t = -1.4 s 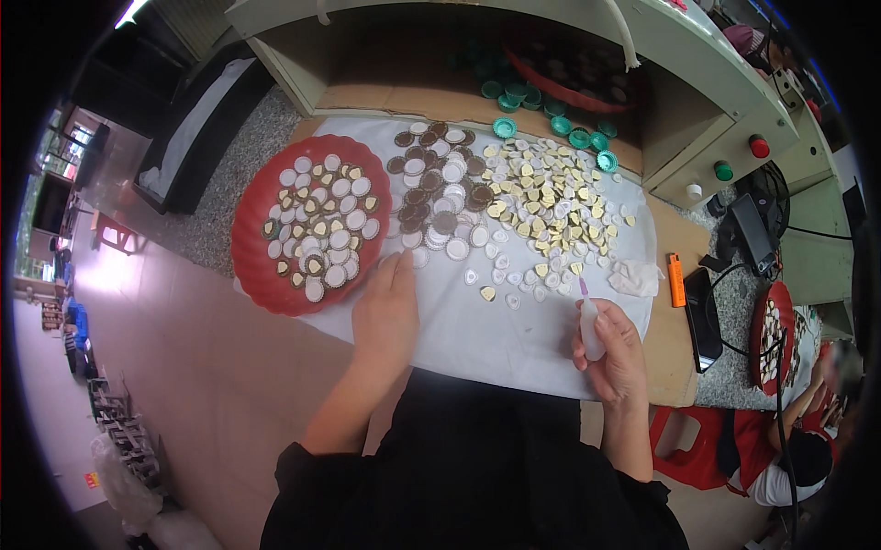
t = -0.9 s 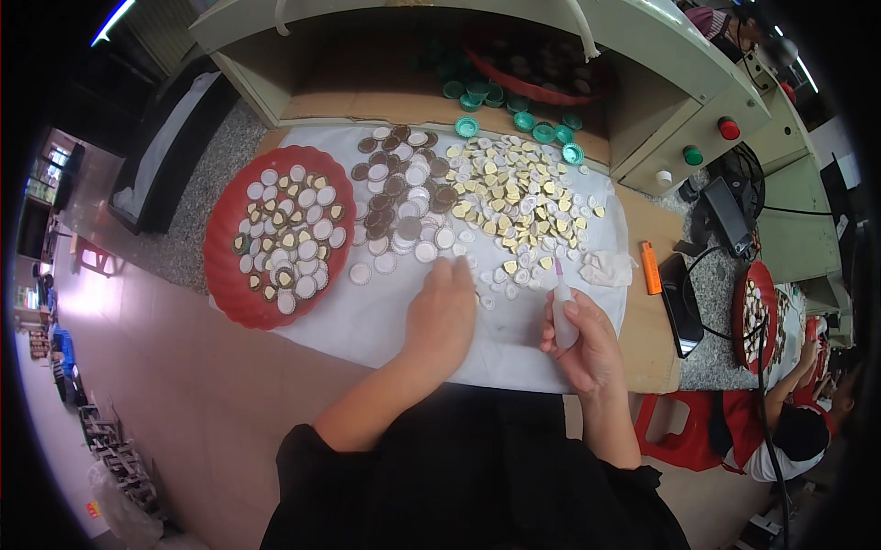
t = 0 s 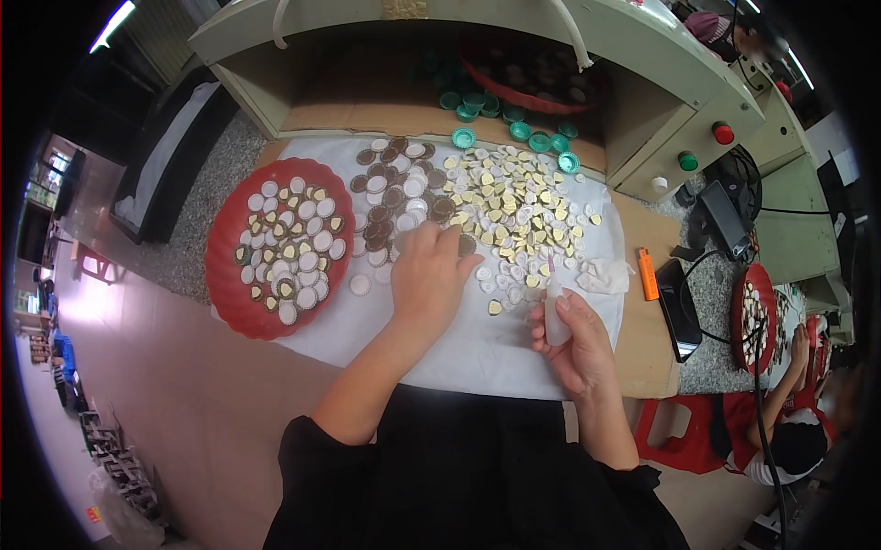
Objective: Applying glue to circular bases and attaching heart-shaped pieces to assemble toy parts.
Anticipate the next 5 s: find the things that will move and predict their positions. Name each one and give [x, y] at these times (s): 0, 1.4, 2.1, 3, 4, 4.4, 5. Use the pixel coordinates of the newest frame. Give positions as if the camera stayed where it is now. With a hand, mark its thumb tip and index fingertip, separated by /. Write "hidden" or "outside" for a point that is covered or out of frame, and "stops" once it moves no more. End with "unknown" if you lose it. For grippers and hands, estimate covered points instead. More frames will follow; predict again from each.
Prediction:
glue bottle with purple nozzle: [556, 311] [549, 331] [546, 331] hidden [604, 313] [563, 315] [550, 326]
brown circular base: [465, 243] [483, 312] [484, 313] [484, 312] [484, 315] [484, 316] [490, 324]
left hand: [471, 262]/[454, 233] [470, 314]/[491, 294] [471, 315]/[490, 296] [472, 317]/[490, 295] [469, 320]/[487, 299] [471, 320]/[489, 298] [478, 327]/[497, 310]
right hand: [563, 303]/[548, 296] [547, 340]/[556, 320] [537, 344]/[553, 320] unknown

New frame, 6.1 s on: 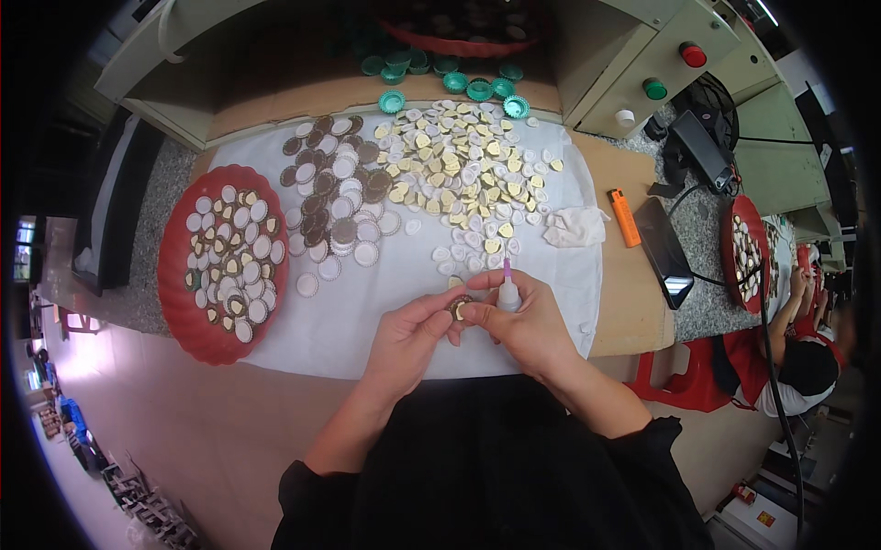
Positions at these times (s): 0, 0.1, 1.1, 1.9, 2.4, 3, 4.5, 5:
glue bottle with purple nozzle: [508, 293] [507, 292] [502, 295] [504, 302] [521, 287] [517, 280] [527, 293] [515, 296]
brown circular base: [460, 308] [460, 306] [452, 302] [451, 307] [259, 276] hidden hidden hidden
left hand: [451, 318]/[464, 294] [450, 317]/[462, 290] [448, 311]/[457, 287] [455, 308]/[461, 295] [276, 280]/[268, 267] [369, 247]/[347, 213] [414, 291]/[441, 268] [416, 294]/[445, 271]
right hand: [466, 311]/[474, 286] [465, 309]/[469, 288] [467, 308]/[466, 302] [468, 317]/[466, 311] [509, 292]/[504, 274] [528, 279]/[511, 258] [528, 302]/[533, 279] [512, 309]/[522, 283]

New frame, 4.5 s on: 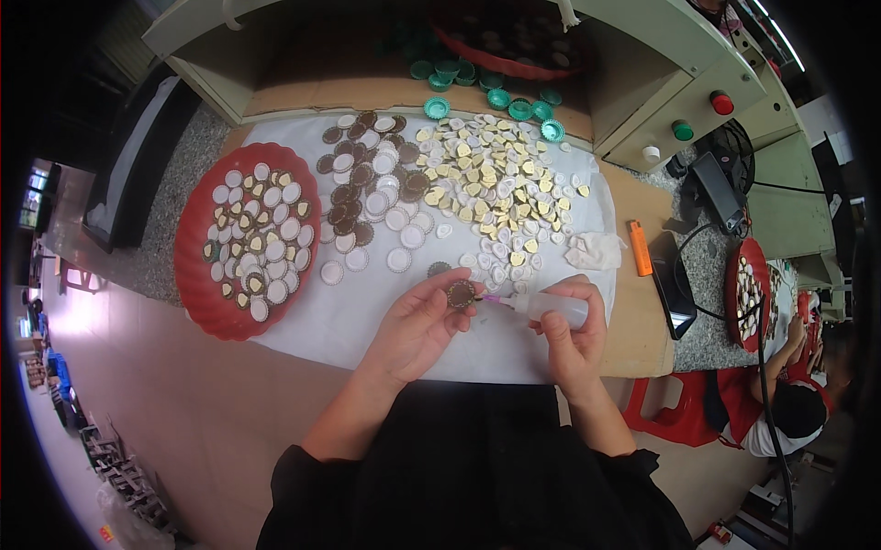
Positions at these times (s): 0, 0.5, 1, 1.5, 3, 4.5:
glue bottle with purple nozzle: [548, 307] [536, 309] [531, 312] [538, 312] [542, 316] [522, 305]
brown circular base: [460, 293] [463, 295] [460, 294] [460, 294] [456, 299] [473, 316]
left hand: [440, 292]/[467, 274] [442, 295]/[471, 277] [440, 295]/[468, 276] [441, 297]/[467, 276] [436, 301]/[462, 279] [459, 316]/[483, 298]
right hand: [548, 315]/[554, 295] [532, 321]/[543, 297] [520, 327]/[540, 300] [527, 326]/[548, 299] [541, 320]/[536, 303] [485, 321]/[501, 312]

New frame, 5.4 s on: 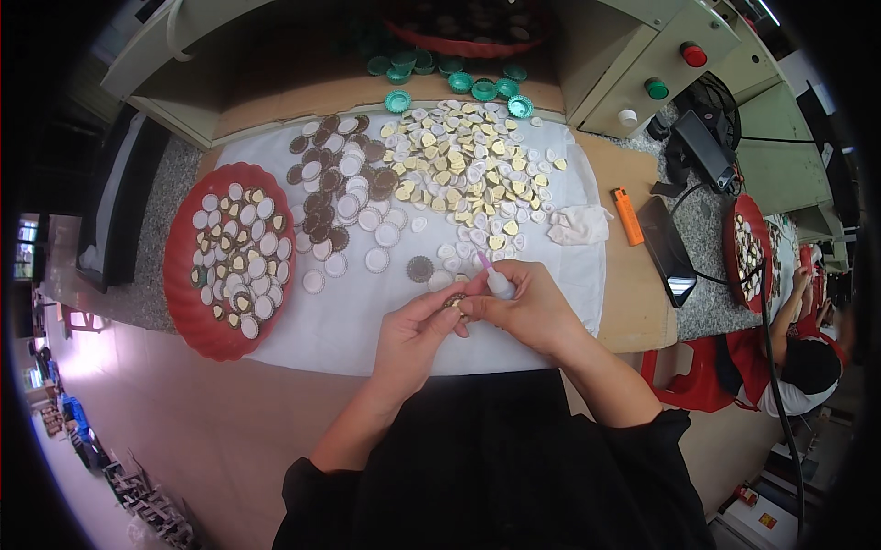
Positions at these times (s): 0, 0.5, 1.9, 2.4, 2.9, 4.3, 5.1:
glue bottle with purple nozzle: [500, 283] [496, 298] [506, 299] [502, 302] [512, 290] [537, 277] [519, 296]
brown circular base: [457, 304] [449, 296] [454, 302] [454, 309] [243, 279] hidden hidden
brown circular base: [420, 268] [420, 268] [420, 268] [420, 268] [420, 268] [440, 287] [440, 291]
left hand: [455, 313]/[465, 286] [453, 303]/[464, 284] [452, 306]/[461, 296] [456, 315]/[463, 305] [261, 285]/[248, 269] [423, 297]/[444, 264] [422, 300]/[448, 269]
right hand: [470, 307]/[474, 299] [467, 302]/[468, 297] [473, 316]/[468, 304] [472, 318]/[469, 315] [509, 290]/[495, 276] [553, 278]/[544, 260] [516, 310]/[523, 283]

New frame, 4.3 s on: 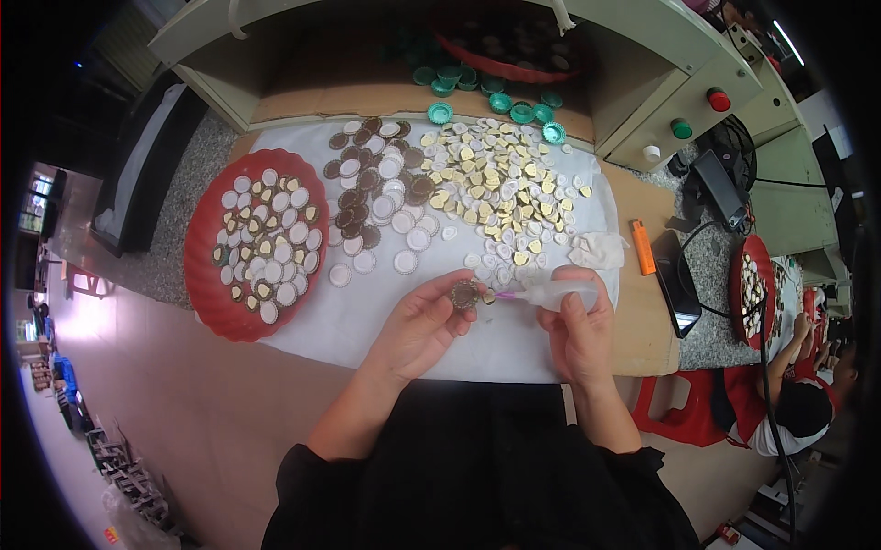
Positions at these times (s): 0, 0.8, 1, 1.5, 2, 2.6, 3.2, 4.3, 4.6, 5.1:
glue bottle with purple nozzle: [556, 294] [538, 310] [537, 316] [537, 314] [540, 319] [583, 283] [582, 293] [540, 308] [534, 311] [532, 312]
brown circular base: [464, 294] [464, 298] [464, 298] [464, 299] [465, 297] [460, 296] [455, 299] [475, 308] [481, 314] [479, 317]
left hand: [447, 302]/[469, 274] [447, 305]/[472, 279] [447, 305]/[472, 279] [447, 307]/[471, 281] [449, 307]/[470, 280] [446, 307]/[465, 279] [435, 307]/[458, 278] [462, 316]/[480, 292] [466, 322]/[484, 295] [467, 324]/[487, 301]
right hand: [572, 296]/[564, 279] [534, 323]/[543, 299] [528, 329]/[540, 303] [522, 329]/[545, 300] [527, 334]/[549, 304] [570, 307]/[579, 271] [559, 298]/[564, 290] [505, 321]/[507, 311] [497, 324]/[504, 311] [494, 326]/[503, 318]

